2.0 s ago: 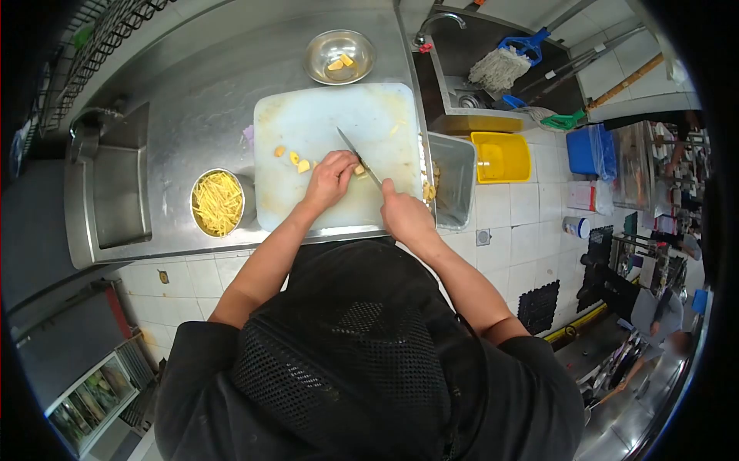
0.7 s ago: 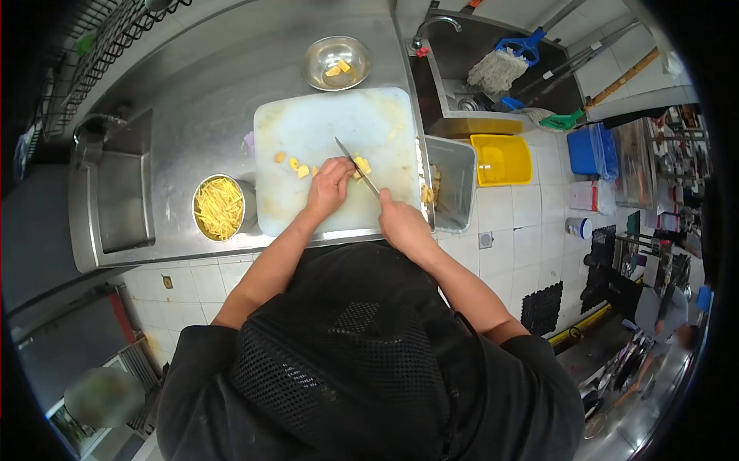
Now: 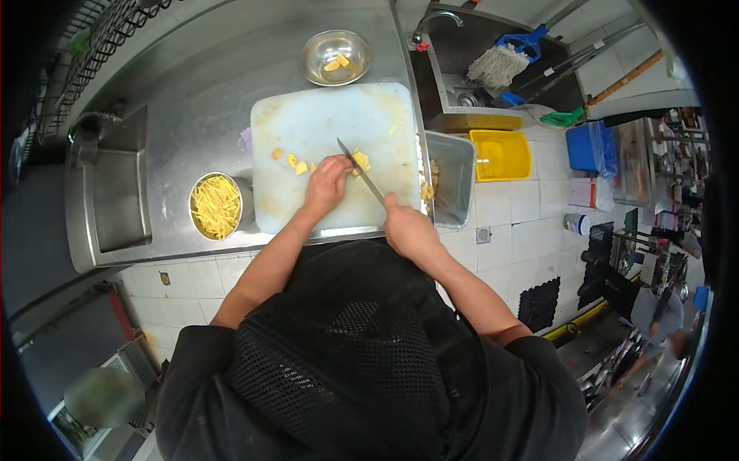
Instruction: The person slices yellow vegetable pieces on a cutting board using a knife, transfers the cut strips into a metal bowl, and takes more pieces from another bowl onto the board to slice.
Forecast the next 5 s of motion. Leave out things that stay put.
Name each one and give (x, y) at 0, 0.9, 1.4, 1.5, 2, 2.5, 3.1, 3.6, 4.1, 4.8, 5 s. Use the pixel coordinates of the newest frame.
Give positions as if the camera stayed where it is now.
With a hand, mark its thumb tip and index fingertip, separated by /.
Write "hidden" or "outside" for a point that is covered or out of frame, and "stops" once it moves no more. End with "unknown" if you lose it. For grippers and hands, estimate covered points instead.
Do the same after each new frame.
steel cleaver with dark handle: (364, 175) (366, 176) (359, 170) (352, 159) (350, 158) (369, 183) (363, 177) (362, 174) (364, 174) (350, 158) (349, 159)
right hand: (394, 215)/(393, 207) (394, 215)/(393, 205) (384, 209)/(387, 199) (376, 196)/(379, 187) (377, 195)/(377, 185) (396, 224)/(399, 214) (391, 217)/(393, 208) (389, 214)/(392, 205) (390, 212)/(395, 205) (375, 194)/(378, 185) (374, 194)/(378, 186)

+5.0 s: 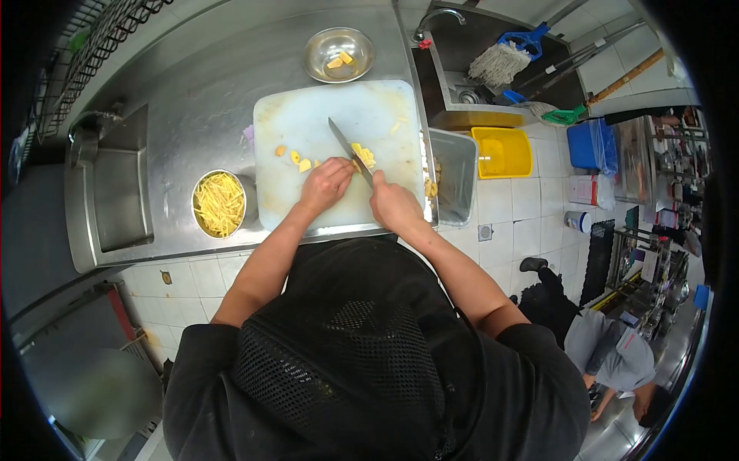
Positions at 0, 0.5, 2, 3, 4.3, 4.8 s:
steel cleaver with dark handle: (353, 156) (366, 168) (365, 166) (405, 145) (386, 127) (386, 127)
left hand: (349, 170)/(353, 165) (349, 170)/(355, 160) (312, 154)/(312, 145) (353, 153)/(357, 147) (347, 152)/(353, 144) (351, 155)/(351, 147)
right hand: (378, 191)/(382, 183) (397, 206)/(397, 196) (396, 201)/(402, 185) (412, 185)/(422, 176) (362, 161)/(363, 157) (373, 158)/(373, 152)

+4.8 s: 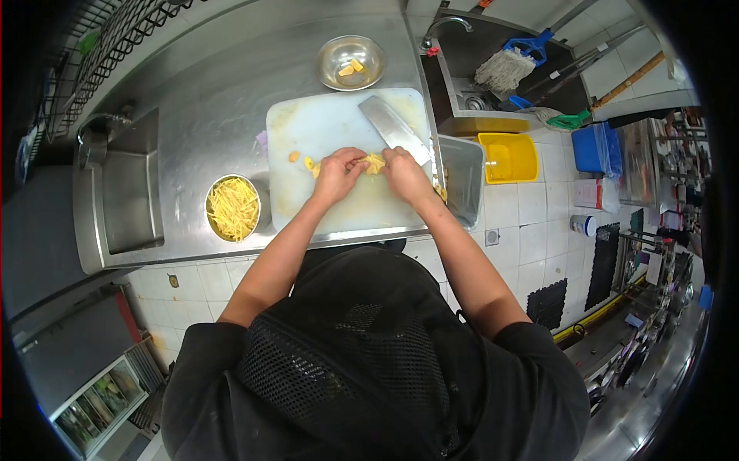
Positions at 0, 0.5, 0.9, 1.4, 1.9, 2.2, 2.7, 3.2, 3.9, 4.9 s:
steel cleaver with dark handle: (397, 133) (397, 133) (398, 134) (378, 147) (374, 141) (374, 141) (373, 143) stops
left hand: (364, 161)/(363, 154) (363, 168)/(364, 164) (369, 171)/(373, 164) (371, 173)/(375, 169) (369, 172)/(375, 168) (370, 170)/(375, 168) (370, 171)/(374, 168) (369, 170)/(373, 168) stops
right hand: (385, 164)/(385, 158) (376, 174)/(377, 164) (412, 184)/(425, 167) (400, 193)/(406, 188) (392, 185)/(397, 183) (392, 185)/(396, 184) (390, 188)/(394, 187) (387, 185)/(392, 184) (389, 190)/(391, 187) (384, 194)/(387, 193)

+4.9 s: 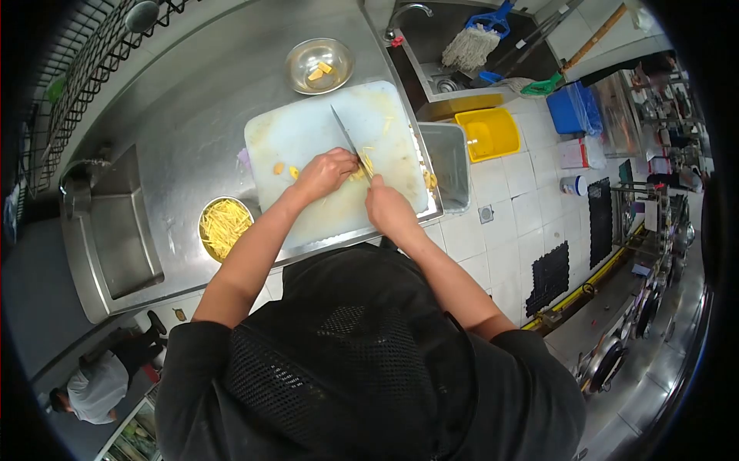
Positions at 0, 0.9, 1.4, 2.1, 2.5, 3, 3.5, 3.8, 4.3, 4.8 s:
steel cleaver with dark handle: (353, 146) (352, 143) (354, 150) (353, 155) (348, 150) (344, 139) (342, 141) (339, 137) (342, 139) (343, 145)
right hand: (375, 190)/(377, 188) (368, 187)/(374, 185) (368, 192)/(375, 189) (370, 196)/(379, 195) (371, 195)/(374, 194) (367, 184)/(368, 179) (365, 186)/(366, 182) (363, 187)/(364, 183) (361, 177)/(363, 174) (359, 180)/(367, 179)

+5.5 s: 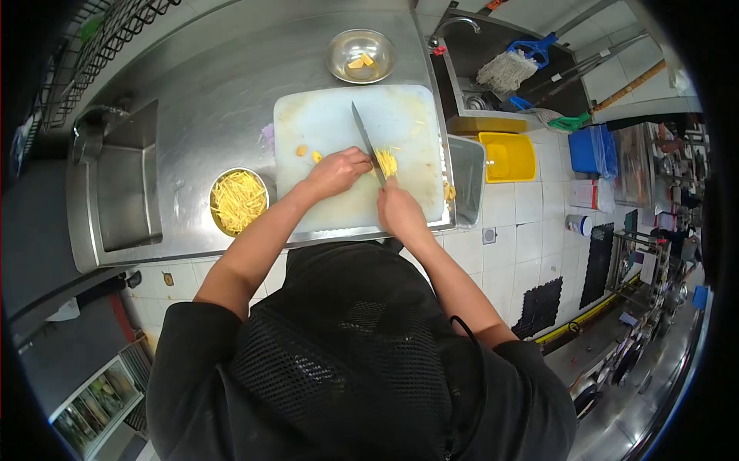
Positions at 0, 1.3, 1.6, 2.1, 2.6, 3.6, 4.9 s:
steel cleaver with dark handle: (369, 145) (366, 133) (370, 131) (406, 159) (354, 181) (383, 204) (408, 178)
left hand: (360, 169)/(366, 165) (359, 170)/(365, 167) (356, 169)/(363, 165) (369, 159)/(377, 154) (399, 227)/(398, 184) (345, 151)/(330, 137) (238, 203)/(235, 199)
right hand: (381, 191)/(388, 192) (372, 179)/(379, 178) (378, 166)/(386, 167) (424, 201)/(432, 199) (408, 203)/(407, 200) (398, 222)/(403, 228) (434, 211)/(440, 208)

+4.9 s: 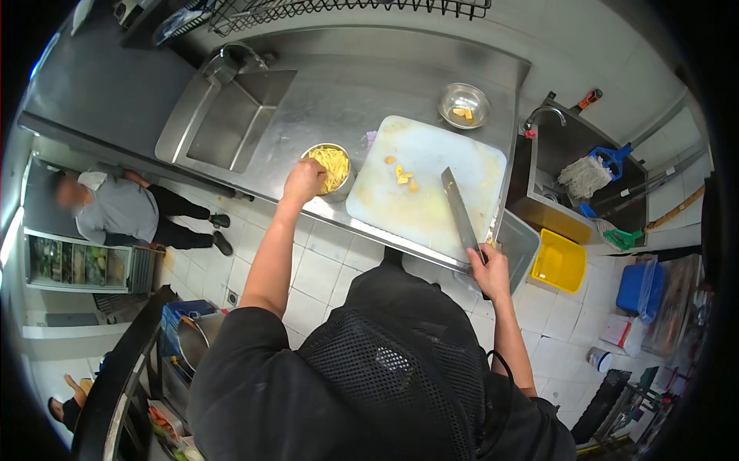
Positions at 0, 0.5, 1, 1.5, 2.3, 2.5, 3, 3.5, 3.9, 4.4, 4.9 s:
steel cleaver with dark handle: (460, 212) (474, 213) (473, 211) (471, 215) (456, 208) (454, 205) (455, 205) (453, 207) (450, 195) (446, 195) (448, 203)
yellow ginger chunk: (468, 114) (468, 114) (468, 114) (469, 112) (447, 197) (444, 202) stops
left hand: (323, 170)/(322, 166) (324, 160)/(324, 158) (415, 110)/(417, 107) (464, 114)/(467, 110) (438, 194)/(444, 191) (441, 196)/(445, 194) (439, 202)/(443, 200) (442, 199)/(447, 197) (440, 200)/(445, 197) stops
right hand: (469, 248)/(476, 250) (480, 253)/(484, 254) (482, 247)/(486, 249) (473, 254)/(477, 255) (460, 246)/(466, 243) (459, 243)/(465, 239) (459, 245)/(466, 242) (458, 245)/(464, 242) (459, 234)/(462, 229) (459, 236)/(461, 231) (460, 241)/(461, 237)

